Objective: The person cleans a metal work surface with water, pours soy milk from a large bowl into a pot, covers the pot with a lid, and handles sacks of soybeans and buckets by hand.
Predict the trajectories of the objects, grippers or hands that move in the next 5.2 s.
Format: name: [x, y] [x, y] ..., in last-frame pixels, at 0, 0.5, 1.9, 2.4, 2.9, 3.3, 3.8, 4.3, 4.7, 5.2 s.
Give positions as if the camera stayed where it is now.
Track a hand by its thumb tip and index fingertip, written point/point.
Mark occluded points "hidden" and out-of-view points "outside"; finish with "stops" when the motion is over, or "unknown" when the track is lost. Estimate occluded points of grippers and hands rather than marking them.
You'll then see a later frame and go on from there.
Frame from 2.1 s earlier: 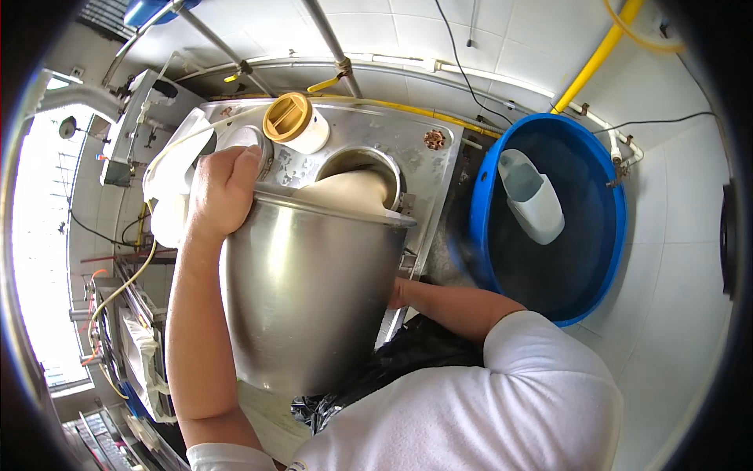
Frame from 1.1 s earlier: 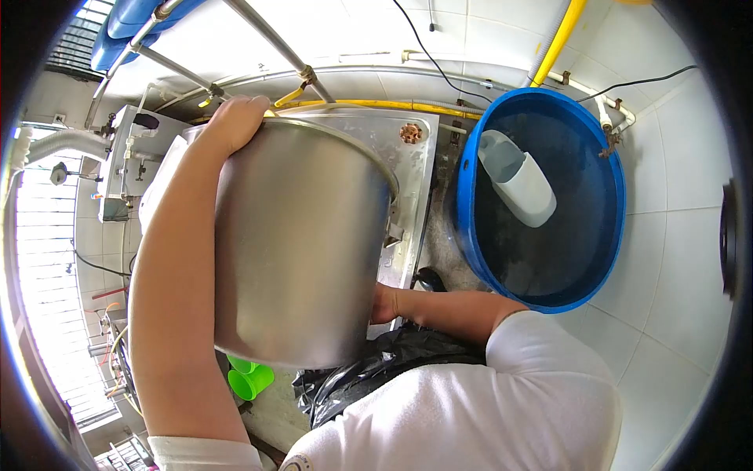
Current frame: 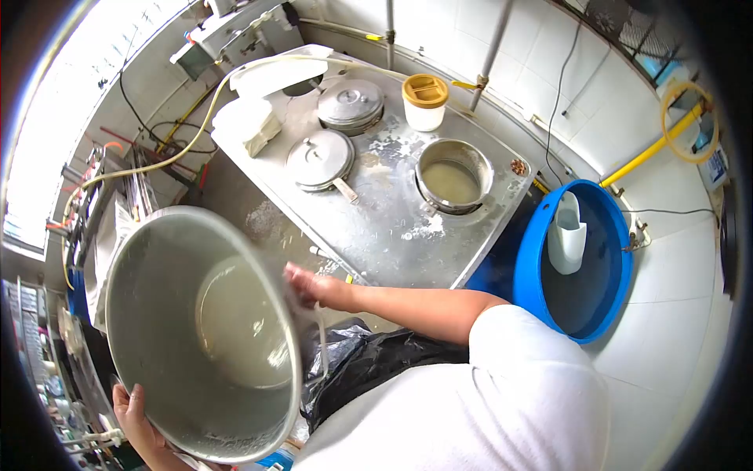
large steel pot: [206, 333] [239, 365] [331, 279] stops
metal pot lid with long handle: [320, 159] [320, 159] [317, 161] [382, 116] [459, 160] [454, 169] [439, 171] [450, 169] [455, 169] [458, 169]
left hand: [134, 387]/[132, 383] [241, 365]/[239, 362] [263, 350]/[265, 353] [295, 323]/[293, 327] [302, 329]/[299, 331] [310, 336]/[307, 338] [311, 343]/[308, 345] [295, 336]/[293, 338] [326, 337]/[324, 340] [415, 297]/[409, 301]
right hand: [300, 269]/[290, 264] [347, 290]/[339, 253] [326, 180]/[333, 170] [410, 180]/[399, 167] [487, 199]/[478, 188] [475, 202]/[479, 203] [467, 212]/[464, 203] [473, 207]/[470, 198] [483, 206]/[477, 194] [480, 212]/[478, 199]

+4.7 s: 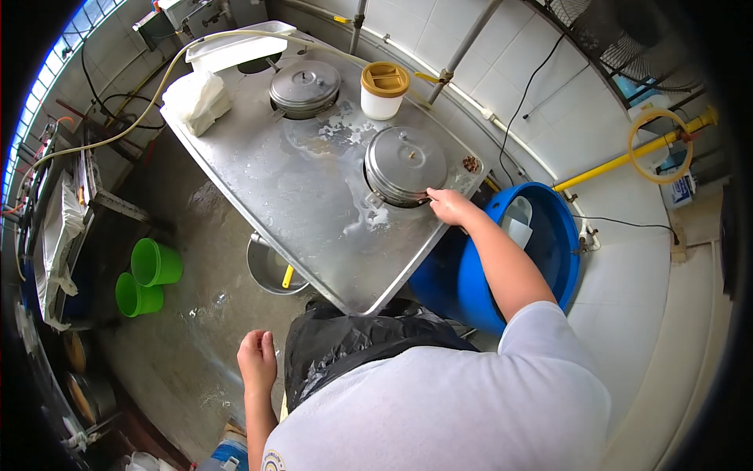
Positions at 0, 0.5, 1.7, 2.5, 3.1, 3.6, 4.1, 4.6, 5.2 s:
metal pot lid with long handle: [406, 161] [411, 162] [408, 162] [419, 157] [421, 161] [415, 160] stops
white cut plastic jug scoop: [516, 224] [516, 224] [516, 224] [507, 224] [481, 245] [508, 263] [543, 237] [558, 172] [532, 271]
left hand: [268, 334]/[267, 336] [360, 295]/[353, 298] [382, 240]/[376, 244] [416, 217]/[403, 208] [416, 211]/[415, 225] [409, 214]/[409, 222] [479, 220]/[471, 218] [468, 136]/[471, 144] [419, 219]/[407, 205]
right hand: [432, 201]/[427, 188] [428, 207]/[428, 194] [399, 213]/[406, 187] [493, 236]/[519, 217] [472, 235]/[469, 234] [519, 255]/[523, 247] [522, 217]/[525, 203] [543, 159]/[545, 145] [510, 266]/[513, 257]

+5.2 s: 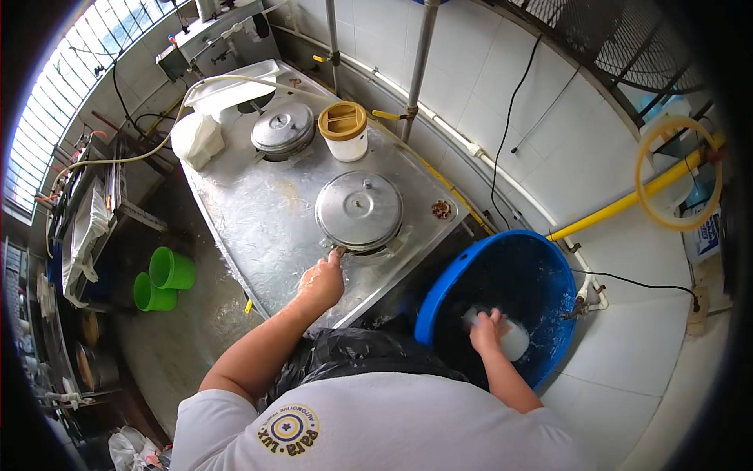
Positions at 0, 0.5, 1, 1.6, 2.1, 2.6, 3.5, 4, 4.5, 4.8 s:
white cut plastic jug scoop: [501, 334] [488, 294] [429, 331] [461, 330] [472, 331] [462, 315] [198, 417] [163, 404] [142, 384] [193, 392]
cream plastic bucket: hidden hidden [230, 470] [230, 470] [230, 470] outside [197, 394] [186, 381] [207, 367] [172, 344]
left hand: [340, 273]/[333, 256] [342, 271]/[335, 257] [335, 275]/[337, 260] [276, 341]/[268, 316] [209, 425]/[191, 423] [247, 459]/[249, 467] [201, 386]/[202, 388] [194, 376]/[193, 370] [176, 364]/[178, 367] [145, 373]/[155, 372]
right hand: [473, 327]/[479, 317] [482, 312]/[493, 307] [387, 300]/[400, 281] [459, 320]/[466, 301] [464, 340]/[474, 326] [455, 313]/[459, 320] [195, 411]/[181, 391] [147, 400]/[151, 392] [142, 396]/[138, 383] [179, 371]/[175, 348]

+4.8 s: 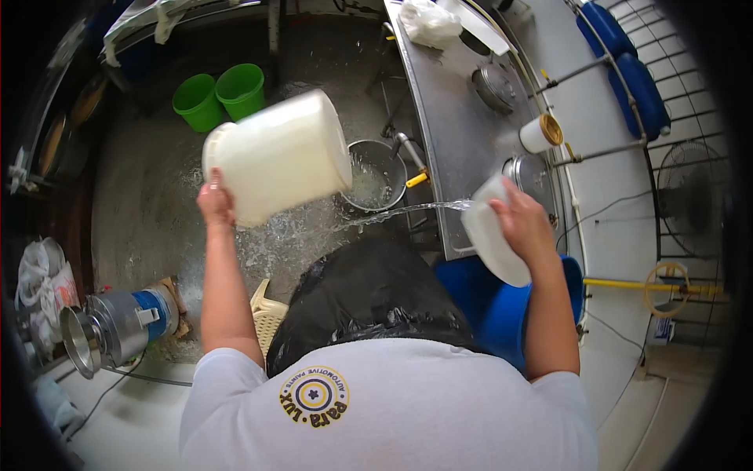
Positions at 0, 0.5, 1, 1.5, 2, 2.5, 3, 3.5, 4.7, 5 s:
white cut plastic jug scoop: [498, 232] [541, 329] [523, 330] [534, 317] [549, 341] [497, 280] [557, 329] [521, 329] [552, 231] [401, 157]
cream plastic bucket: [278, 158] [161, 47] [390, 120] [494, 102] stops
left hand: [214, 168]/[224, 176] [98, 127]/[117, 107] [427, 129]/[414, 129] [527, 164]/[523, 142] [465, 281]/[454, 269] [432, 180]/[434, 180] [368, 204]/[360, 207] [367, 222]/[355, 223] [242, 224]/[232, 217] [192, 243]/[185, 241]
right hand: [496, 202]/[506, 180] [547, 321]/[554, 311] [516, 325]/[520, 318] [537, 323]/[538, 326] [556, 332]/[569, 317] [487, 233]/[496, 231] [558, 317]/[565, 309] [511, 321]/[515, 320] [595, 234]/[589, 237] [435, 126]/[437, 141]

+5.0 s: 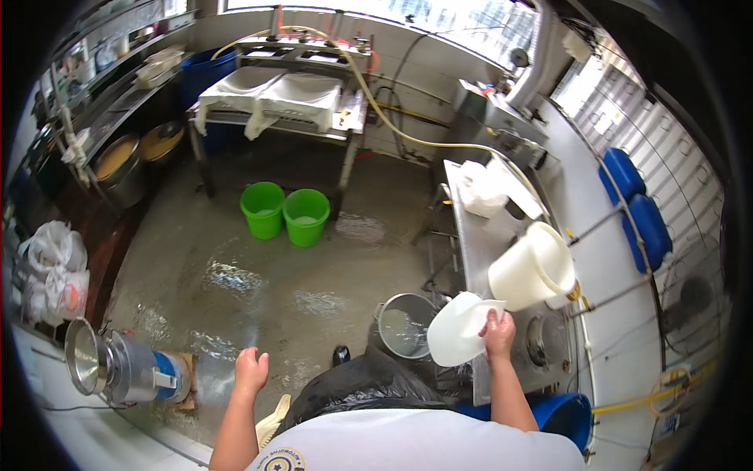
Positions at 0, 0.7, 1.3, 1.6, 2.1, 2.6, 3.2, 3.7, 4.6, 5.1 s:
white cut plastic jug scoop: [462, 330] [276, 228] [87, 299] [49, 303] [98, 248] [73, 226] [151, 180] [151, 160] [160, 123] [165, 93]
left hand: [265, 356]/[256, 350] [185, 355]/[177, 363] [115, 344]/[118, 353] [57, 326]/[59, 336] [107, 310]/[102, 308] [83, 304]/[75, 306] [91, 303]/[77, 306] [89, 255]/[87, 259] [114, 140]/[113, 143] [133, 114]/[132, 115]
right hand: [491, 309]/[490, 319] [277, 226]/[279, 214] [81, 337]/[79, 327] [39, 318]/[41, 308] [87, 272]/[89, 266] [65, 254]/[64, 252] [146, 178]/[147, 170] [138, 175]/[143, 173] [161, 124]/[166, 124] [168, 92]/[171, 93]

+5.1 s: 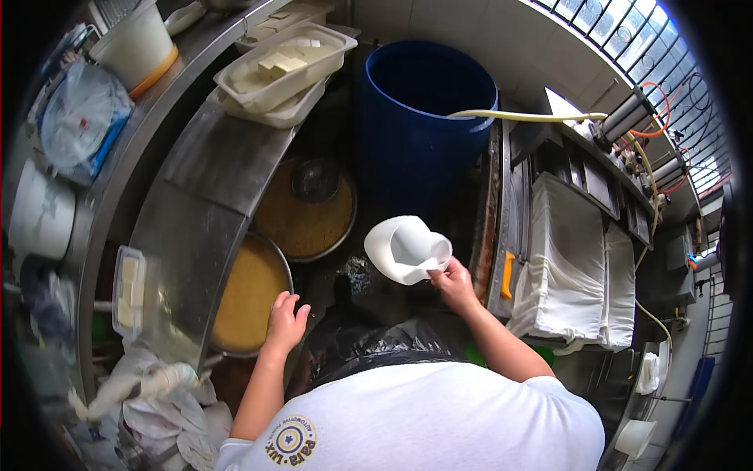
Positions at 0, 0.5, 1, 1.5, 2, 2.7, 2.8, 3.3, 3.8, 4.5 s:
white cut plastic jug scoop: [406, 250] [429, 67] [404, 116] [412, 125] [404, 75] [457, 201] [458, 203] [502, 290] [480, 470] [599, 426]
left hand: [306, 308]/[296, 297] [282, 175]/[260, 158] [278, 168]/[252, 149] [278, 171]/[251, 151] [278, 168]/[252, 150] [406, 188]/[408, 188] [435, 180]/[436, 185] [485, 224]/[485, 226] [477, 394]/[477, 380] [562, 338]/[559, 335]
right hand: [430, 268]/[430, 261] [442, 82]/[451, 77] [422, 116]/[421, 115] [400, 127]/[402, 119] [411, 72]/[417, 74] [460, 149]/[478, 163] [459, 147]/[479, 160] [511, 315]/[545, 295] [503, 443]/[512, 440] [618, 416]/[627, 407]

